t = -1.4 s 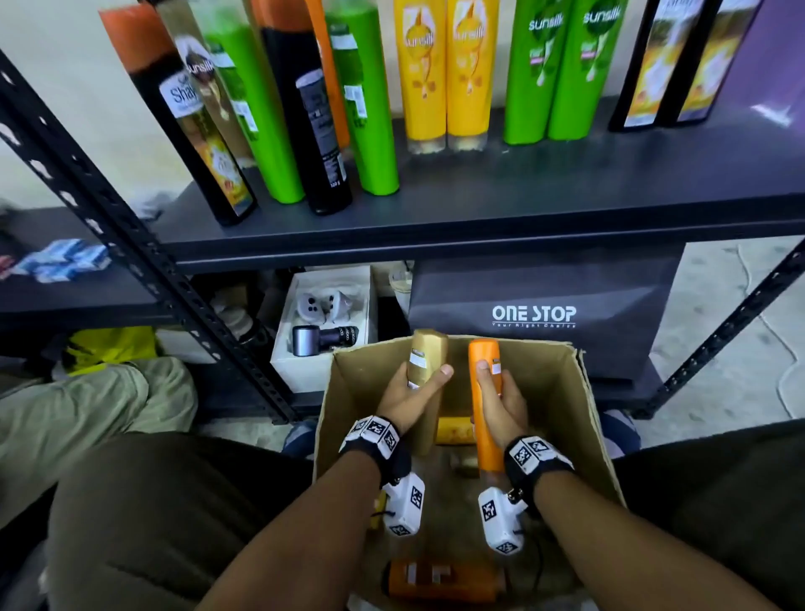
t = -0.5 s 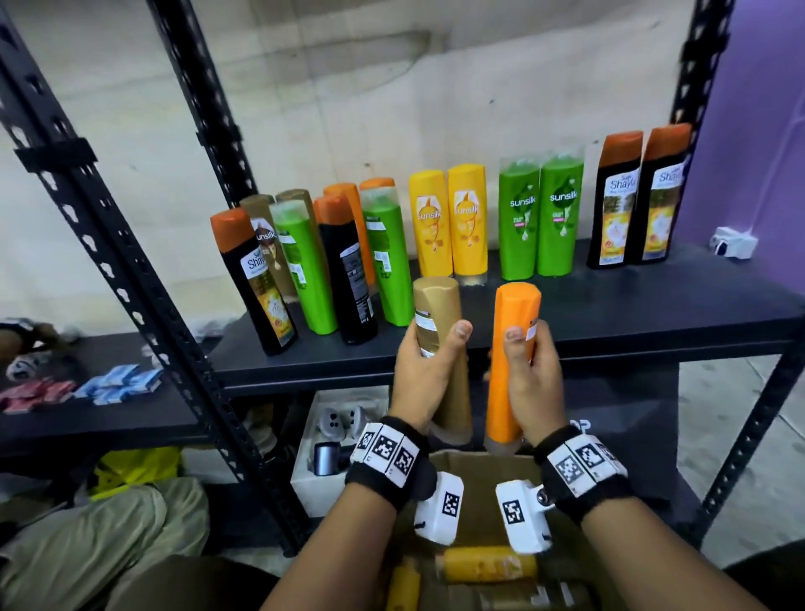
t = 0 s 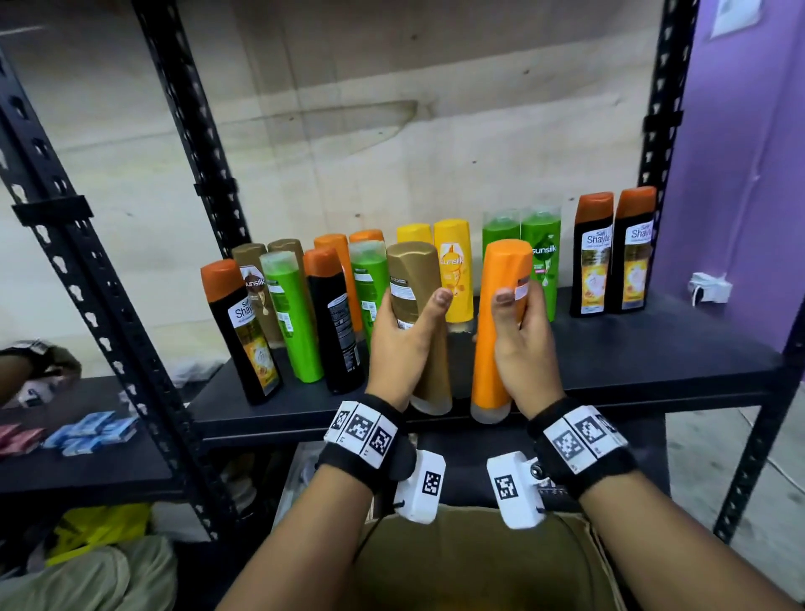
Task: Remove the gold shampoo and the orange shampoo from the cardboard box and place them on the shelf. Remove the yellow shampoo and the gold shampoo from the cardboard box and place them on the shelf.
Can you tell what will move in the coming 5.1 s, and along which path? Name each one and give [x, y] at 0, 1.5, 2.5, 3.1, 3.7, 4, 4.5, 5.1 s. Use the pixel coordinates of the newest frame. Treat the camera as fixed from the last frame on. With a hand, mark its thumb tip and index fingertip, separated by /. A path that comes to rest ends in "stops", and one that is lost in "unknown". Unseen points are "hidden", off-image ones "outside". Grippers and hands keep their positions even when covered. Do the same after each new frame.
gold shampoo bottle: [421, 328] [428, 318] [422, 303] [421, 293] [422, 293] [423, 303] stops
orange shampoo bottle: [499, 330] [475, 315] [472, 299] [465, 292] stops
left hand: [446, 291]/[431, 287] [439, 356]/[411, 328] [436, 324]/[405, 300] [434, 319]/[403, 295] [431, 333]/[397, 295] [434, 352]/[416, 330] [435, 451]/[431, 456] outside
right hand: [507, 290]/[499, 274] [466, 344]/[507, 289] [456, 319]/[494, 268] [452, 311]/[489, 265] [459, 320]/[487, 285] [469, 339]/[479, 318] [483, 454]/[479, 456] [494, 606]/outside

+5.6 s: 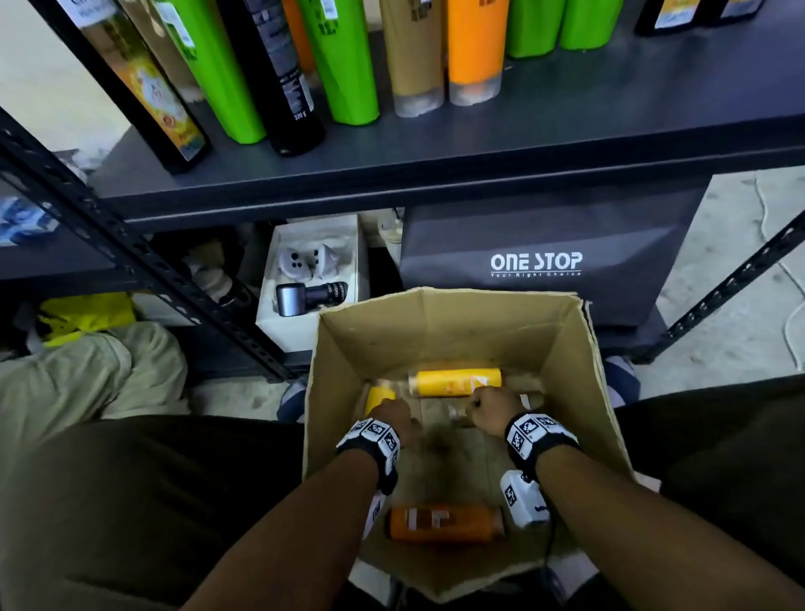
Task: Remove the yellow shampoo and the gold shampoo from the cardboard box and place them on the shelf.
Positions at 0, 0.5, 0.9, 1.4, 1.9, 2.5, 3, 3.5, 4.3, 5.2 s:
yellow shampoo bottle: [455, 382] [455, 382] [455, 382] [467, 379] [469, 393] [449, 417] [432, 424] [422, 406] [425, 400] [422, 388]
gold shampoo bottle: [501, 407] [501, 407] [501, 407] [498, 405] [496, 411] [485, 418] [481, 416] [476, 396] [479, 383] [482, 380]
left hand: [414, 419]/[397, 416] [424, 431]/[409, 431] [428, 404]/[420, 406] [439, 402]/[438, 374] [457, 424]/[448, 395] [453, 443]/[430, 421] [447, 439]/[426, 425] [447, 414]/[400, 385] [449, 401]/[431, 391] [443, 360]/[429, 374]
right hand: [471, 401]/[474, 409] [475, 412]/[478, 422] [490, 406]/[497, 403] [488, 385]/[516, 399] [481, 404]/[507, 411] [470, 413]/[498, 404] [470, 403]/[483, 403] [466, 403]/[484, 382] [466, 381]/[475, 375] [465, 353]/[477, 357]

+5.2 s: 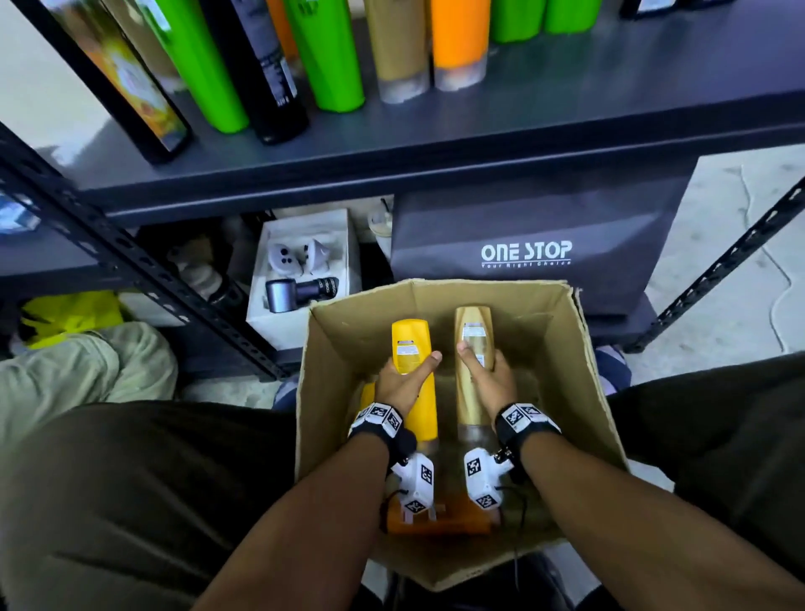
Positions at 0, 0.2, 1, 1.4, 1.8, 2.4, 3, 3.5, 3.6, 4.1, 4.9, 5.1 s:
yellow shampoo bottle: [415, 382] [419, 365] [417, 245] [443, 134] [498, 12] outside outside outside outside outside outside outside
gold shampoo bottle: [474, 373] [480, 356] [510, 229] [576, 111] outside outside outside outside outside outside outside outside
left hand: [435, 353]/[422, 368] [444, 337]/[426, 349] [453, 204]/[428, 216] [496, 69]/[462, 90] outside outside outside [607, 31]/outside [600, 50]/outside [590, 52]/[534, 1] [568, 27]/outside [562, 23]/outside
right hand: [457, 346]/[469, 350] [463, 330]/[474, 339] [508, 186]/[502, 187] [591, 37]/[569, 63] outside outside outside outside outside [638, 33]/outside [604, 1]/outside [600, 1]/outside

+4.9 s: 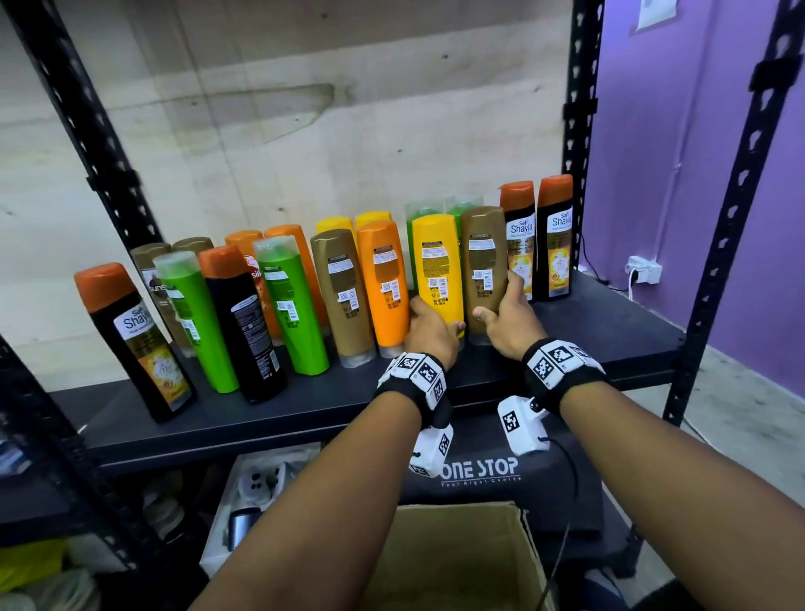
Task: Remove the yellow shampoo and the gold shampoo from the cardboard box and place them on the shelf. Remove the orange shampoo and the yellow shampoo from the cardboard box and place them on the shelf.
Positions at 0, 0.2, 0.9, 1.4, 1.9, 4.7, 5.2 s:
gold shampoo bottle: [484, 273] [483, 272] [479, 273] [480, 272] [478, 291] stops
left hand: [459, 323]/[425, 307] [455, 320]/[422, 305] [449, 332]/[419, 318] [444, 334]/[423, 323] [437, 353]/[432, 358] outside unknown
right hand: [478, 309]/[504, 273] [477, 308]/[504, 273] [473, 318]/[500, 283] [482, 319]/[502, 291] [483, 342]/[479, 335] outside outside

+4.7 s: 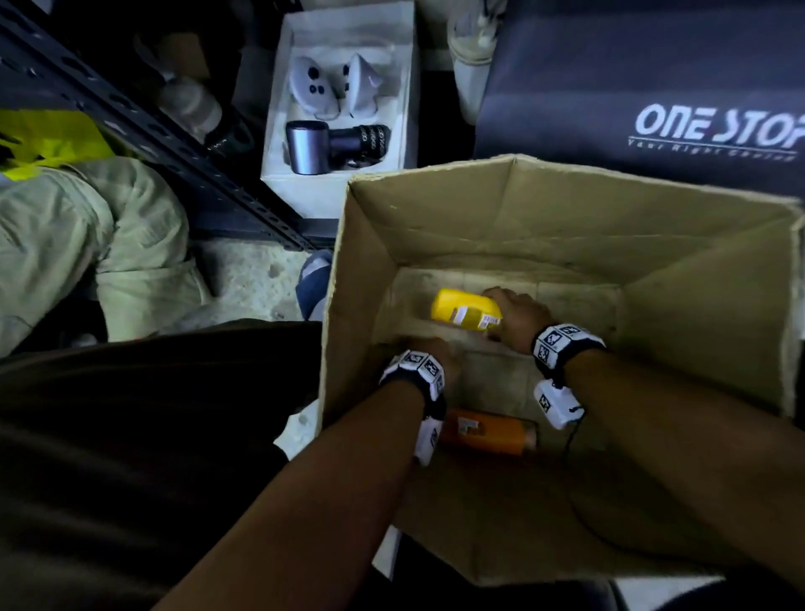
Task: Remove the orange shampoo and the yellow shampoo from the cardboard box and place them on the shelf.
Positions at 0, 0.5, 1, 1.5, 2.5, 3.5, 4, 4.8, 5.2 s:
orange shampoo bottle: [485, 432] [486, 421] [487, 410] [501, 364] [479, 345] [486, 338] [516, 309] hidden hidden
yellow shampoo bottle: [470, 314] [531, 313] [538, 317] [560, 323] [545, 335] [576, 306] [673, 278] hidden hidden
right hand: [486, 336]/[485, 296] [523, 332]/[538, 308] [526, 332]/[545, 309] [541, 330]/[567, 314] [530, 331]/[550, 322] [559, 265]/[562, 283] [652, 220]/[639, 229] unknown

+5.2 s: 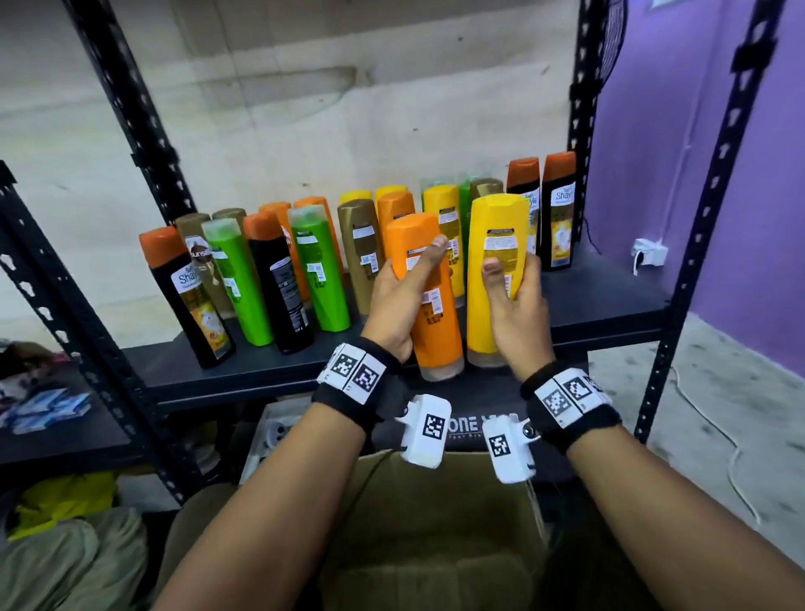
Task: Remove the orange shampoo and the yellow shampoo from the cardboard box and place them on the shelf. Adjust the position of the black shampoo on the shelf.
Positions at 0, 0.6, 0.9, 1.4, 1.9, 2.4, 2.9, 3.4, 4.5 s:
orange shampoo bottle: [425, 296] [452, 267] [452, 262] [449, 255] stops
yellow shampoo bottle: [496, 280] [513, 256] [504, 253] [494, 248] [491, 246] [490, 246] [491, 250] [470, 261] [470, 261]
left hand: [443, 242]/[438, 246] [472, 222]/[459, 220] [468, 251]/[431, 232] [455, 273]/[428, 250] [458, 272]/[431, 254] [466, 277]/[435, 258] [463, 293]/[440, 267] [405, 298]/[407, 308] [207, 329]/[206, 347]
right hand: [493, 259]/[501, 244] [507, 237]/[519, 227] [498, 237]/[513, 226] [495, 235]/[503, 224] [489, 234]/[494, 228] [487, 237]/[491, 232] [499, 262]/[516, 252] [439, 292]/[441, 288] [279, 324]/[281, 321]

